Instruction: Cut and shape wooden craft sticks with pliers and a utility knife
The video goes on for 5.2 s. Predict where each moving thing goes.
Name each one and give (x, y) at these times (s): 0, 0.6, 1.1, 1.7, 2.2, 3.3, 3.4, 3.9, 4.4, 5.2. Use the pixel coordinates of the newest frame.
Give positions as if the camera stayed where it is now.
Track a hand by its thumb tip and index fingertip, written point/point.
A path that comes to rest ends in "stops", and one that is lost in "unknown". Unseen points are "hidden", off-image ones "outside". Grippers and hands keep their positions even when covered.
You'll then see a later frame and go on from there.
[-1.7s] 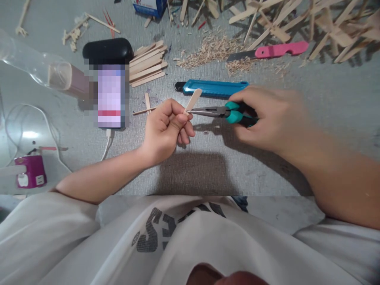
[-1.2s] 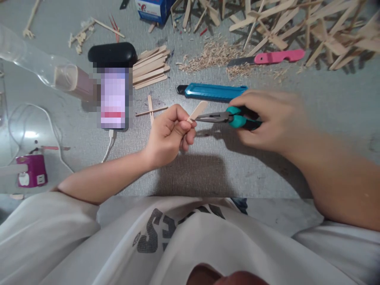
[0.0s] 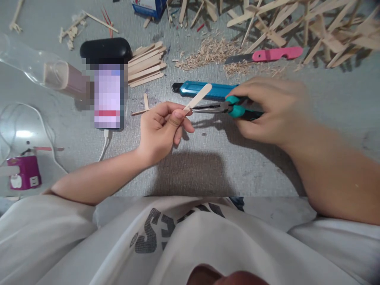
wooden craft stick with notch: (194, 101) (193, 101) (195, 102) (196, 109) (200, 114) (200, 110) (199, 105) (198, 108) (198, 113) (200, 129)
teal-handled needle-nose pliers: (229, 107) (231, 104) (235, 104) (231, 107) (230, 114) (229, 119) (230, 117) (225, 125) (225, 127) (224, 135)
left hand: (192, 103)/(188, 118) (194, 104)/(188, 116) (193, 105)/(188, 113) (190, 104)/(189, 120) (188, 107)/(191, 122) (188, 114)/(191, 128) (186, 111)/(185, 128) (181, 115)/(173, 134) (182, 120)/(171, 138) (183, 130)/(172, 146)
right hand: (237, 116)/(226, 102) (238, 113)/(227, 97) (246, 105)/(237, 89) (240, 116)/(227, 106) (227, 121)/(220, 116) (221, 130)/(220, 130) (219, 128)/(219, 128) (212, 136)/(212, 134) (207, 141)/(211, 137) (207, 154)/(214, 146)

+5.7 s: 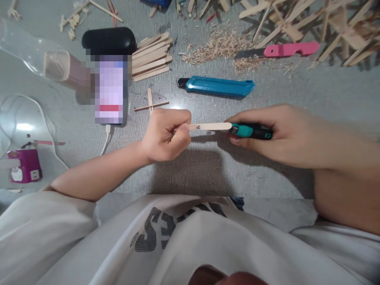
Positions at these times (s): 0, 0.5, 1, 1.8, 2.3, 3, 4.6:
wooden craft stick with notch: (206, 127) (204, 128) (207, 115) (202, 103) (207, 107) (210, 111) (218, 131)
teal-handled needle-nose pliers: (234, 130) (231, 134) (231, 130) (242, 113) (236, 109) (237, 110) (243, 130)
left hand: (189, 124)/(171, 139) (187, 124)/(170, 139) (193, 113)/(178, 135) (186, 108)/(177, 137) (192, 112)/(181, 137) (197, 115)/(182, 137) (201, 136)/(184, 147)
right hand: (220, 141)/(222, 139) (213, 148)/(232, 150) (211, 146)/(224, 147) (244, 118)/(239, 109) (237, 117)/(231, 101) (231, 119)/(228, 113) (226, 143)/(225, 140)

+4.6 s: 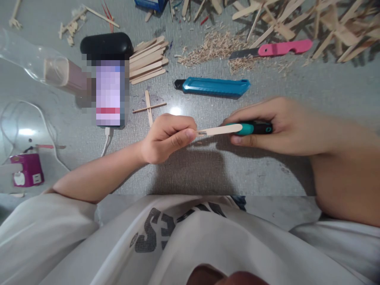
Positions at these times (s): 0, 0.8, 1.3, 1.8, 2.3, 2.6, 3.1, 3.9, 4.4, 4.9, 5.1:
wooden craft stick with notch: (214, 131) (209, 123) (205, 105) (189, 93) (200, 97) (202, 104) (206, 120) (207, 130) (207, 129) (199, 98) (199, 99)
teal-handled needle-nose pliers: (240, 128) (235, 123) (230, 112) (234, 101) (227, 109) (230, 109) (236, 107) (240, 111) (242, 112) (244, 96) (236, 101)
blue utility knife: (212, 86) (212, 86) (212, 86) (209, 87) (204, 84) stops
left hand: (198, 136)/(182, 147) (201, 115)/(194, 140) (198, 112)/(191, 130) (185, 97)/(181, 120) (195, 104)/(188, 124) (191, 103)/(189, 122) (197, 107)/(193, 123) (200, 119)/(193, 131) (198, 119)/(194, 130) (189, 92)/(184, 111) (189, 95)/(185, 112)
right hand: (223, 142)/(223, 139) (215, 133)/(220, 131) (221, 120)/(222, 117) (227, 106)/(229, 101) (219, 115)/(218, 112) (220, 116)/(220, 111) (235, 116)/(226, 101) (242, 97)/(241, 100) (245, 113)/(251, 99) (254, 99)/(253, 83) (240, 107)/(242, 91)

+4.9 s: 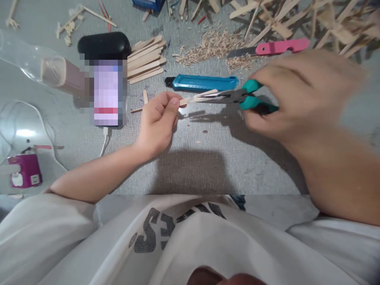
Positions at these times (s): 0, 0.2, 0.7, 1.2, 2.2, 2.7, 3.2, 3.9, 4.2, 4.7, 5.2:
wooden craft stick with notch: (197, 97) (197, 98) (200, 100) (197, 101) (202, 120) (202, 118) (206, 119) (200, 122) (186, 119) (206, 98) (197, 91)
teal-handled needle-nose pliers: (242, 96) (234, 101) (232, 104) (231, 107) (227, 114) (228, 113) (230, 115) (227, 119) (226, 119) (226, 112) (229, 104)
left hand: (186, 92)/(182, 110) (187, 94)/(183, 112) (188, 98)/(186, 114) (182, 95)/(179, 111) (197, 102)/(188, 119) (193, 100)/(186, 117) (199, 105)/(188, 126) (206, 113)/(186, 129) (210, 120)/(177, 128) (191, 98)/(188, 117) (188, 103)/(192, 102)
right hand: (252, 98)/(250, 83) (238, 106)/(239, 90) (239, 104)/(244, 96) unknown

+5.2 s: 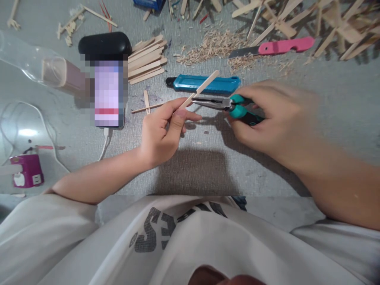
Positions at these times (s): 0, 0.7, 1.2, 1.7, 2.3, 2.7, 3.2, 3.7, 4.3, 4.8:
wooden craft stick with notch: (198, 91) (198, 94) (187, 87) (193, 87) (195, 83) (200, 85) (206, 102) (205, 109) (203, 114) (198, 93)
teal-handled needle-nose pliers: (231, 105) (232, 106) (250, 86) (234, 99) (234, 98) (233, 99) (230, 107) (232, 110) (231, 115) (242, 99)
left hand: (189, 103)/(193, 102) (190, 104)/(195, 112) (187, 92)/(186, 106) (191, 100)/(197, 105) (206, 105)/(196, 115) (200, 101)/(198, 114) (195, 103)/(192, 115) (192, 108)/(188, 117) (197, 102)/(184, 122) (197, 101)/(187, 127)
right hand: (235, 116)/(227, 102) (237, 120)/(236, 106) (252, 99)/(257, 81) (237, 110)/(240, 92) (237, 109)/(241, 90) (232, 111)/(232, 96) (222, 116)/(226, 108) (227, 121)/(225, 114) (227, 124)/(226, 122) (237, 105)/(237, 99)

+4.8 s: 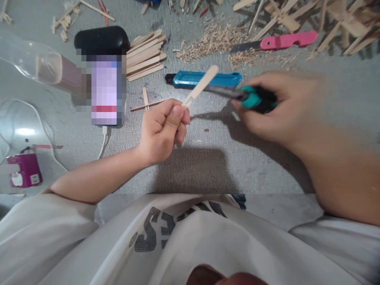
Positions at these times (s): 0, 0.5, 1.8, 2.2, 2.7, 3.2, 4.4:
wooden craft stick with notch: (198, 89) (202, 91) (209, 118) (209, 126) (209, 107) (195, 92) (196, 92)
teal-handled needle-nose pliers: (243, 96) (232, 101) (232, 114) (234, 116) (239, 105) hidden (229, 102)
left hand: (197, 98)/(187, 124) (200, 99)/(192, 125) (199, 106)/(193, 126) (209, 111)/(192, 132) (195, 103)/(192, 125) (185, 93)/(182, 117) (195, 107)/(192, 113)
right hand: (237, 102)/(238, 96) (229, 111)/(227, 104) (228, 122)/(225, 118) (228, 125)/(225, 120) (242, 113)/(237, 99) unknown

